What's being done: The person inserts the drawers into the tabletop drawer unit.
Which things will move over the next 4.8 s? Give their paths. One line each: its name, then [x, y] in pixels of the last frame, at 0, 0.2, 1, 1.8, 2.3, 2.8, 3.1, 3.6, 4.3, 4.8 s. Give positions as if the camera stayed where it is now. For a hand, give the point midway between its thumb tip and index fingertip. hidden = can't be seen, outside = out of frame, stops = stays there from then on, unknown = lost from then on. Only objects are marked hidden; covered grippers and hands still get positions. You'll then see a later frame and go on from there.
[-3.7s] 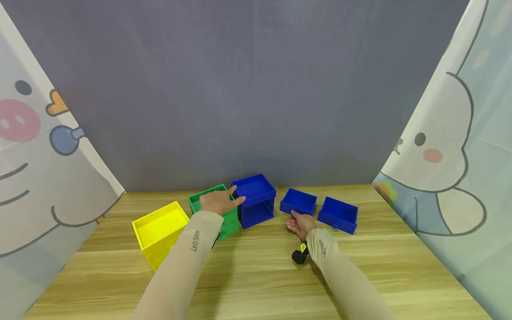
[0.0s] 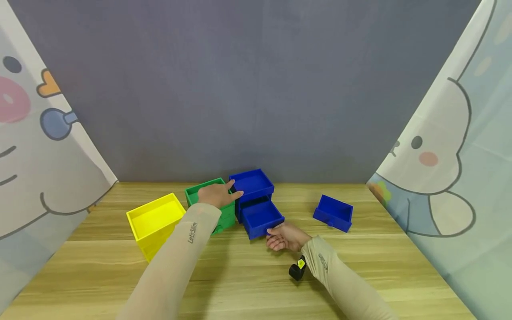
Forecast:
right hand: [265, 241] [264, 241] [265, 242] [266, 240] [264, 239] [264, 236] [263, 235] [261, 230] [258, 227] [258, 226]

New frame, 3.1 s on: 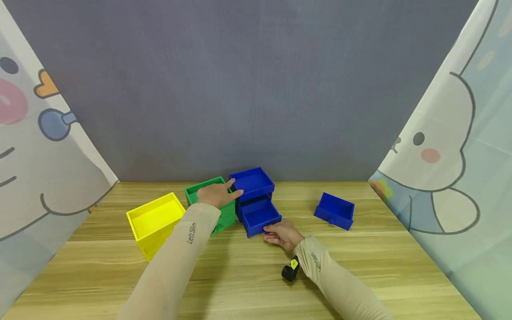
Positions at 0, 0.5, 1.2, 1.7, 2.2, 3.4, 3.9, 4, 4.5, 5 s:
small blue plastic drawer: [261, 217] [259, 215] [258, 213] [257, 213] [257, 212] [256, 210] stops
right hand: [264, 233] [262, 229] [259, 226] [258, 225] [258, 224] [257, 224] [255, 221] stops

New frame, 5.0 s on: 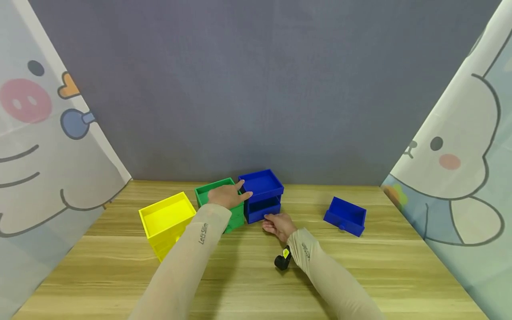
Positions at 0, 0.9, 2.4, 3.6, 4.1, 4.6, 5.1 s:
small blue plastic drawer: [346, 217] [346, 217] [346, 217] [345, 215] [341, 217] [328, 213] [315, 216]
right hand: [262, 221] [297, 225] [349, 233] [341, 228] [340, 230] [328, 229] [317, 232]

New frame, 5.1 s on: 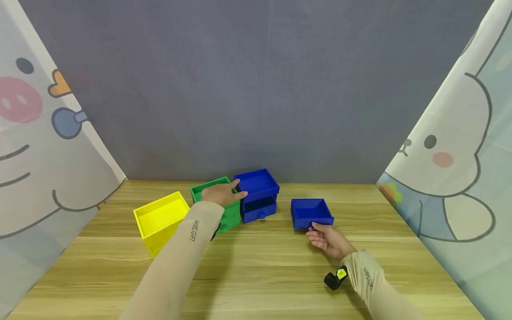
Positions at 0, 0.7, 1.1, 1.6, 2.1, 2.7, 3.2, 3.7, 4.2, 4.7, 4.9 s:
small blue plastic drawer: [311, 214] [290, 217] [279, 215] [270, 215] [269, 214] [267, 214] stops
right hand: [313, 231] [291, 237] [282, 237] [274, 236] [272, 234] [270, 234] [269, 231] [268, 227] [274, 227] stops

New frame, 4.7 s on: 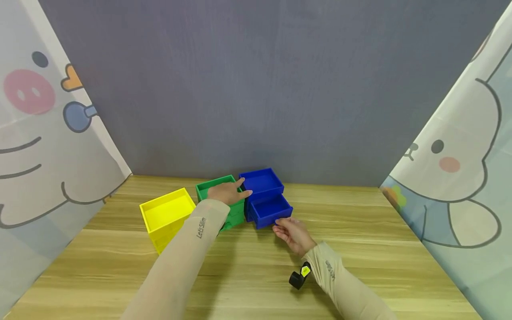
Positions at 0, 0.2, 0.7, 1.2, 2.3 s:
right hand: [275, 226] [275, 224] [271, 220] [272, 215] [267, 209]

